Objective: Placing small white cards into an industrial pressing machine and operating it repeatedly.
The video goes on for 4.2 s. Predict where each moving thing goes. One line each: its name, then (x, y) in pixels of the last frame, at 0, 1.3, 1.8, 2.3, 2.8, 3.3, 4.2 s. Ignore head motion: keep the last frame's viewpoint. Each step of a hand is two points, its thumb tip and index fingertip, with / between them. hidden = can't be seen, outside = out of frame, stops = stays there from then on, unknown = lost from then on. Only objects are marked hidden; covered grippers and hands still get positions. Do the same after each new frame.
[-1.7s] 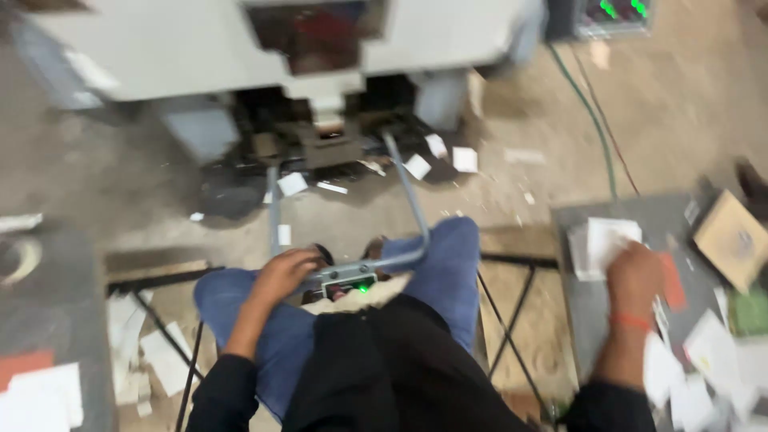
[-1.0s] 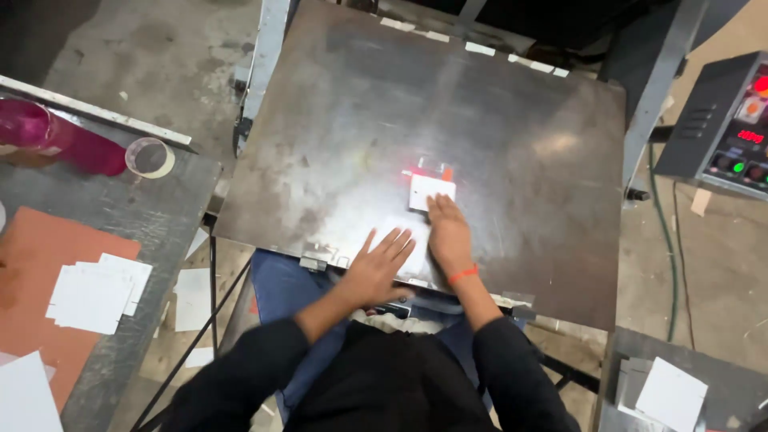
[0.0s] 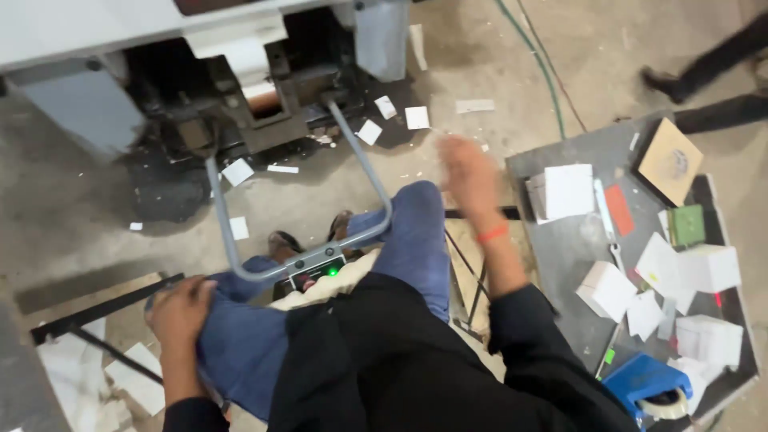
small white card: hidden (254, 81) (258, 211) outside outside stops
small white card: (569, 190) (574, 186) (570, 184) (555, 195) (345, 218) (390, 150) (260, 127)
left hand: (212, 284)/(199, 279) (320, 209)/(326, 199) (296, 245)/(271, 197) outside (306, 208)/(317, 209) (202, 269)/(205, 273) (207, 309)/(213, 308)
right hand: (449, 157)/(442, 147) (553, 209)/(575, 201) (565, 194)/(571, 199) (569, 193)/(561, 181) (359, 224)/(350, 217) (416, 164)/(413, 177) (280, 150)/(259, 142)

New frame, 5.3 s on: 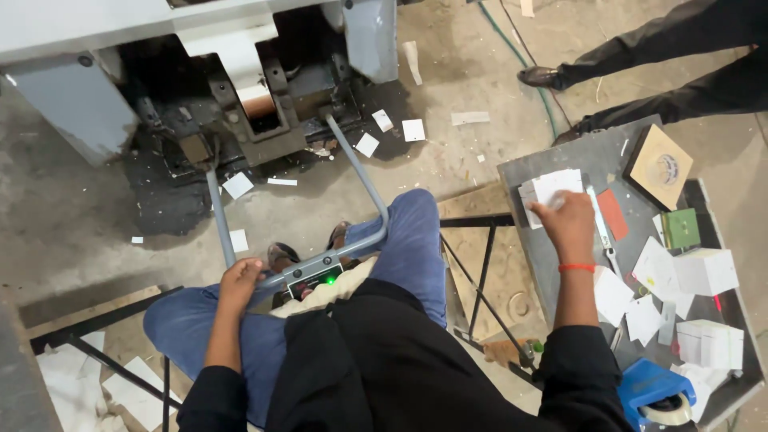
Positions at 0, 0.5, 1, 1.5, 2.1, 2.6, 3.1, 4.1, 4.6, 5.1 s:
small white card: hidden hidden (208, 72) (203, 298) outside outside outside outside hidden hidden
small white card: (558, 190) (559, 192) (474, 119) (237, 150) hidden hidden hidden (123, 344) outside hidden
small white card: hidden hidden (554, 214) (554, 214) (554, 214) (559, 192) (558, 189) (230, 132) hidden hidden
small white card: hidden hidden hidden hidden hidden hidden hidden (548, 214) (548, 214) (560, 187)
left hand: (260, 262)/(261, 262) (261, 263)/(261, 259) (290, 111)/(294, 106) (212, 315)/(212, 293) outside (237, 274)/(235, 270) (243, 267)/(240, 262) (164, 348)/(156, 321) outside (252, 264)/(249, 258)
right hand: (531, 206)/(556, 201) (548, 210)/(550, 219) (502, 156)/(495, 126) (274, 166)/(254, 152) (220, 53)/(217, 44) (529, 207)/(556, 206) (550, 204)/(551, 213) (269, 145)/(247, 133) (187, 20)/(178, 5) (533, 192)/(562, 190)

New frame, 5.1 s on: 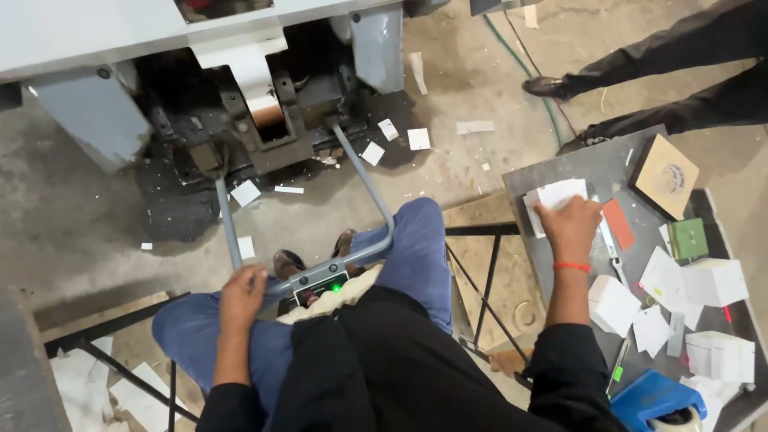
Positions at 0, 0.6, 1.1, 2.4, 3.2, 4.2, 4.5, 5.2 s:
small white card: (562, 197) (563, 199) (511, 167) hidden hidden (210, 260) outside outside
small white card: hidden hidden (570, 210) (570, 210) (561, 194) (252, 118) (151, 9) (300, 285)
left hand: (257, 268)/(255, 262) (266, 272)/(263, 266) (342, 237)/(342, 233) (93, 409)/(88, 401) (268, 276)/(262, 267) (199, 300)/(194, 279) outside (274, 280)/(280, 275)
right hand: (536, 201)/(565, 199) (539, 215)/(564, 212) (518, 202)/(523, 174) (418, 190)/(403, 178) (536, 204)/(563, 216) (250, 136)/(249, 135) (189, 9)/outside (323, 279)/(315, 263)

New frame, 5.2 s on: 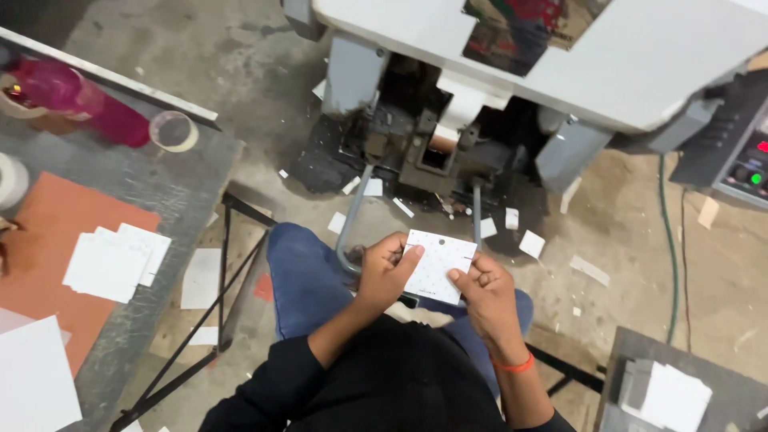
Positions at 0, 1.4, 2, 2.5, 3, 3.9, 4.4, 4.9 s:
small white card: (438, 265) (457, 147) hidden hidden hidden (393, 235) (133, 279) hidden
small white card: (674, 398) (674, 398) (674, 398) (695, 369) (695, 370) (454, 161) (510, 32) hidden
left hand: (421, 249)/(425, 249) (330, 266)/(333, 268) (378, 246)/(376, 240) (371, 251)/(372, 252) (377, 251)/(377, 249) (379, 265)/(389, 239) (156, 295)/(129, 289) (350, 260)/(346, 253)
right hand: (454, 275)/(452, 259) (457, 178)/(450, 161) (497, 55)/(495, 36) (669, 357)/(691, 370) (673, 384)/(675, 391) (453, 187)/(446, 171) (495, 31)/(513, 21) (624, 315)/(618, 296)

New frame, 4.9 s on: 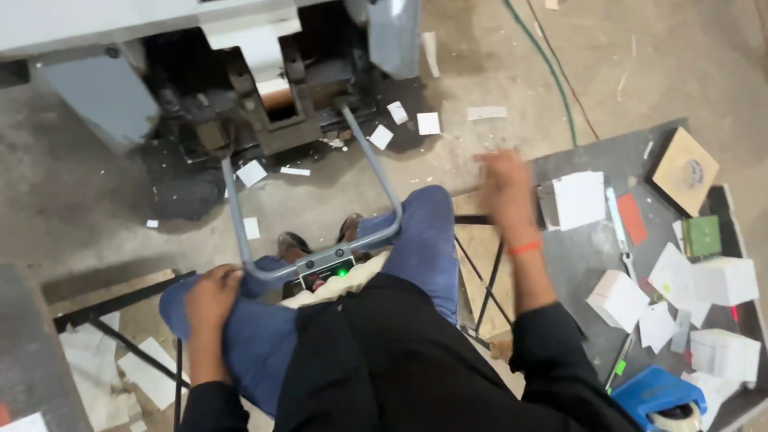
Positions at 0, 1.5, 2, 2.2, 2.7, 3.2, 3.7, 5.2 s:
small white card: hidden (253, 244) outside outside outside outside outside hidden
small white card: (580, 199) (262, 131) outside hidden hidden hidden (221, 90) hidden
small white card: hidden (554, 213) (554, 213) (554, 213) (557, 186) (571, 180) (381, 121) hidden
small white card: hidden hidden hidden hidden hidden hidden (559, 223) (569, 182)
left hand: (240, 273)/(233, 268) (286, 265)/(274, 229) outside (22, 405)/outside (270, 269)/(270, 266) (262, 255)/(262, 250) (299, 131)/(302, 113) (277, 266)/(271, 252)
right hand: (492, 175)/(479, 161) (288, 153)/(266, 137) outside (218, 47)/(207, 49) (553, 172)/(562, 166) (555, 196)/(566, 200) (423, 145)/(412, 122) (549, 179)/(574, 173)

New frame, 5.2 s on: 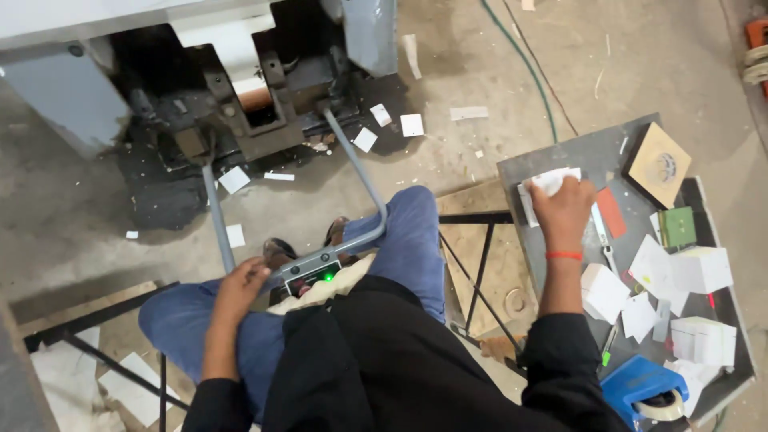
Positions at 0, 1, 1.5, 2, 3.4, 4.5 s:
small white card: hidden (211, 69) (195, 292) outside outside hidden
small white card: (556, 184) (411, 117) (245, 133) hidden outside outside
small white card: hidden (542, 255) (542, 255) (542, 255) (584, 150) outside
left hand: (267, 274)/(261, 260) (294, 130)/(296, 120) (207, 311)/(205, 292) outside (304, 221)/(302, 213) outside
right hand: (536, 181)/(560, 175) (447, 142)/(433, 120) (276, 149)/(253, 134) outside (588, 175)/(584, 163) outside

